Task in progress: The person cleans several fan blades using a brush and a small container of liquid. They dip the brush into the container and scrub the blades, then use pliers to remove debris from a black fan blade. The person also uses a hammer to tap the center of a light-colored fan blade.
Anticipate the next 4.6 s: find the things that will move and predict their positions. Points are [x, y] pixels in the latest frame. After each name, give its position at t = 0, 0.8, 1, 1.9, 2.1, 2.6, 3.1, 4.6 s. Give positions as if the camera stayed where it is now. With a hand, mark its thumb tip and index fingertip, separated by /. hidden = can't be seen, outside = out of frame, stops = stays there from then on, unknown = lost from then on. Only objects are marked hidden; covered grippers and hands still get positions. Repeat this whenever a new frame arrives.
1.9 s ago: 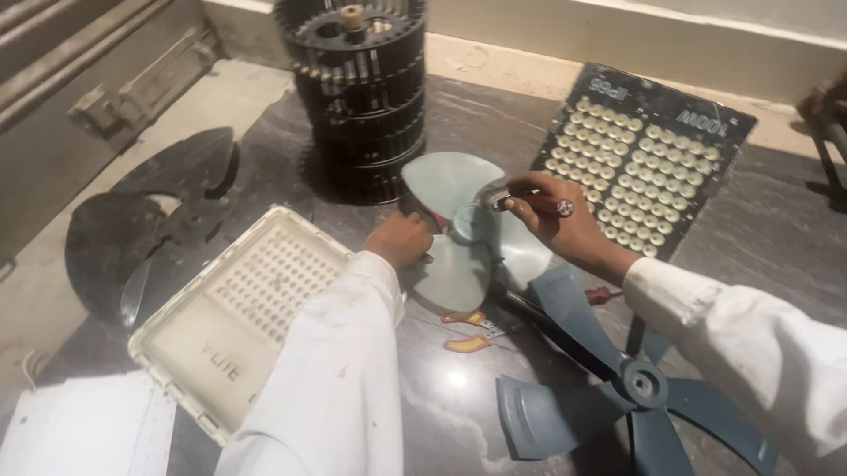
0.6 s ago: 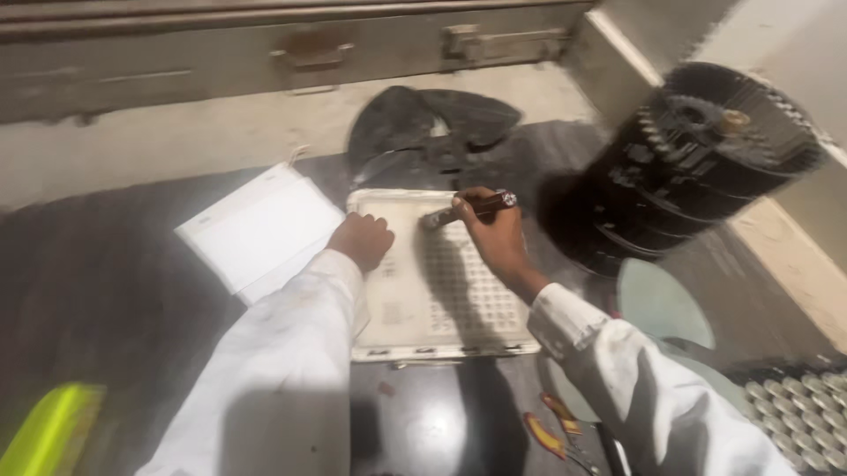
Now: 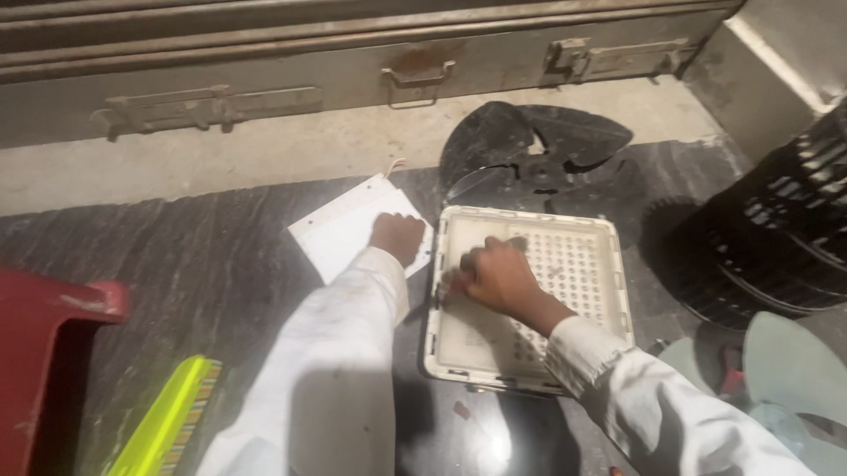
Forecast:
paintbrush with dark red handle: [484, 266] [497, 274] [492, 274] [468, 315] [463, 304] [519, 240] [568, 225] [586, 240]
white V-LITE LED floodlight: [527, 301] [527, 303] [523, 307] [481, 306] [449, 305] [355, 292] [325, 284] [309, 280]
left hand: [415, 237]/[421, 226] [475, 223]/[465, 209] [461, 227]/[466, 206] [408, 228]/[408, 238] [370, 236]/[374, 237] [262, 218]/[259, 243] [237, 214]/[215, 243] [455, 155]/[445, 168]
right hand: [464, 277]/[467, 276] [456, 306]/[464, 298] [441, 308]/[456, 290] [461, 347]/[469, 336] [457, 336]/[460, 324] [508, 254]/[505, 244] [561, 201]/[565, 220] [573, 226]/[575, 238]

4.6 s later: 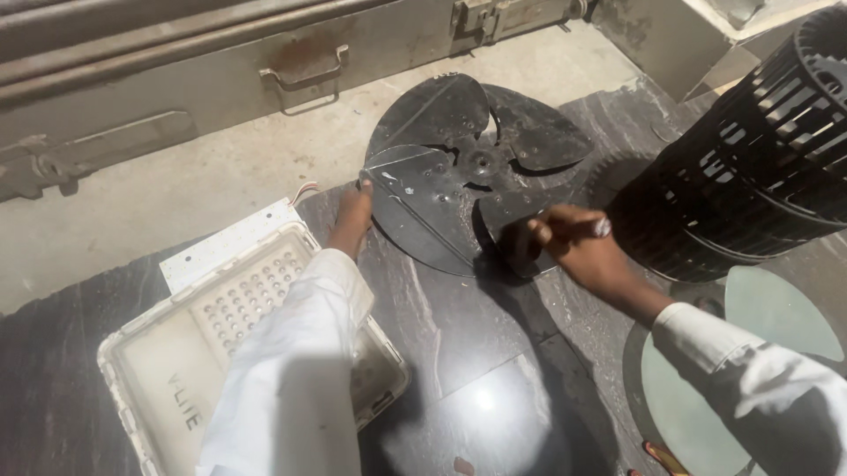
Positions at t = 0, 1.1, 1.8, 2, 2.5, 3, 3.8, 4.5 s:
paintbrush with dark red handle: [549, 235] [536, 218] [546, 233] [545, 221] [537, 235] [537, 216] [531, 232] [531, 219]
left hand: [378, 163]/[370, 177] [460, 246]/[463, 247] [458, 248]/[460, 250] [458, 250]/[457, 253] [455, 252]/[455, 256] [453, 255]/[451, 252] [443, 253]/[441, 249] [446, 250]/[443, 245]
right hand: [534, 223]/[537, 233] [524, 203]/[524, 211] [545, 215]/[543, 226] [544, 200]/[540, 209] [537, 216]/[528, 227] [536, 203]/[525, 216] [529, 216]/[525, 228] [526, 208]/[527, 214]

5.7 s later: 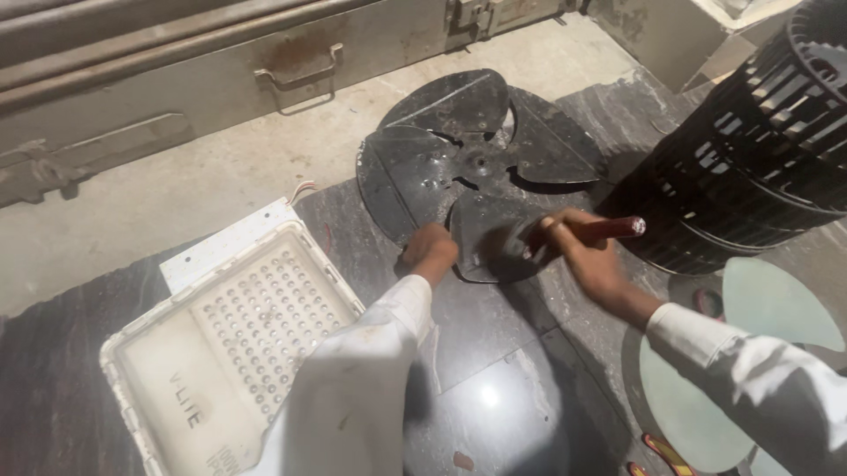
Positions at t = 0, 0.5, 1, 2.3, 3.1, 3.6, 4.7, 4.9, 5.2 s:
paintbrush with dark red handle: [559, 237] [544, 239] [539, 237] [514, 213] [514, 222] [531, 227] [514, 212] [515, 232] [515, 205]
right hand: [550, 225]/[539, 231] [529, 232]/[520, 245] [530, 220]/[526, 236] [501, 220]/[501, 235] [504, 204]/[504, 227] [518, 207]/[520, 228] [503, 196]/[505, 221] [501, 218]/[505, 239] [500, 193]/[504, 218]

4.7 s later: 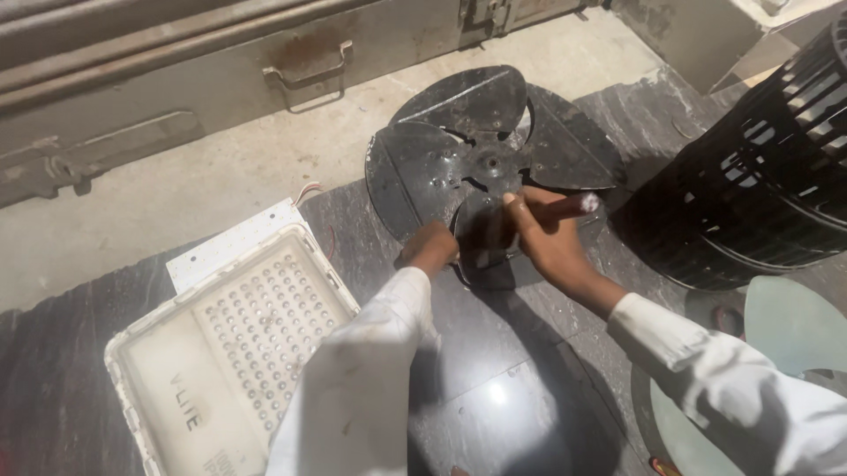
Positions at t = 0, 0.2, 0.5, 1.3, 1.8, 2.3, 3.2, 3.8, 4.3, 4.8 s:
paintbrush with dark red handle: [523, 221] [524, 240] [524, 214] [528, 244] [535, 245] [515, 242] [514, 239] [537, 258] [533, 258] [531, 268]
left hand: [452, 254]/[443, 246] [449, 251]/[444, 246] [454, 239]/[448, 236] [448, 225]/[444, 222] [459, 239]/[456, 233] [449, 247]/[448, 245] [468, 253]/[463, 249] [468, 254]/[464, 254] [465, 261]/[461, 251] [469, 261]/[464, 254]
right hand: [512, 204]/[514, 229] [509, 226]/[513, 247] [509, 201]/[512, 227] [506, 226]/[504, 247] [519, 249]/[522, 245] [503, 250]/[509, 239] [507, 248]/[500, 220] [530, 274]/[516, 247] [527, 260]/[517, 244] [519, 270]/[509, 259]

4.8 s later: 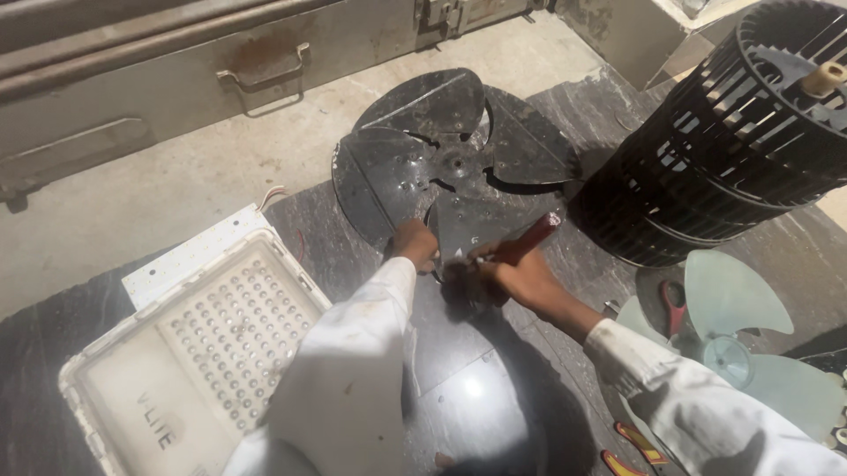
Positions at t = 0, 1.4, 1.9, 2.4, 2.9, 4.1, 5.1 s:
paintbrush with dark red handle: [498, 258] [548, 237] [520, 255] [493, 270] [522, 222] [528, 254] [532, 248]
left hand: [438, 256]/[433, 249] [437, 241]/[436, 247] [434, 240]/[437, 243] [431, 235]/[437, 243] [435, 246]/[435, 250] [435, 246]/[427, 248] [723, 342]/[705, 336]
right hand: [486, 260]/[476, 251] [539, 240]/[536, 210] [510, 260]/[499, 231] [488, 278]/[475, 247] [529, 230]/[513, 228] [568, 274]/[535, 247] outside

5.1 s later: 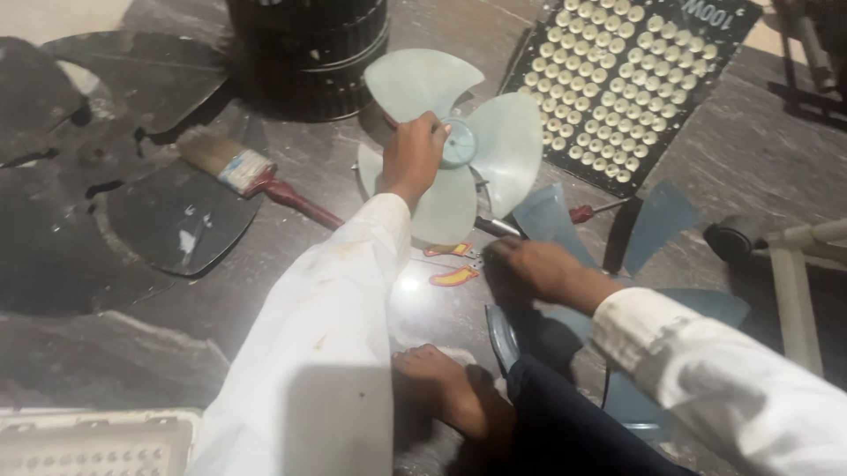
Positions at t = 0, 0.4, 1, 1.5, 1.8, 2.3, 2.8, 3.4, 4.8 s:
red and yellow pliers: [458, 266] [462, 281] [306, 255] [229, 232] [226, 208] [234, 218] [232, 239] [216, 228] [208, 210]
left hand: [449, 126]/[439, 131] [369, 116]/[363, 126] [118, 225]/[105, 252] [165, 231]/[183, 240] [163, 227]/[179, 236] [179, 227]/[180, 242] [178, 223]/[176, 241] [164, 225]/[178, 238] [161, 226]/[174, 240]
right hand: [513, 276]/[502, 246] [484, 295]/[488, 272] [345, 266]/[348, 229] [273, 251]/[286, 235] [262, 220]/[272, 216] [268, 222]/[284, 222] [278, 223]/[267, 222] [254, 220]/[272, 218] [241, 225]/[262, 225]

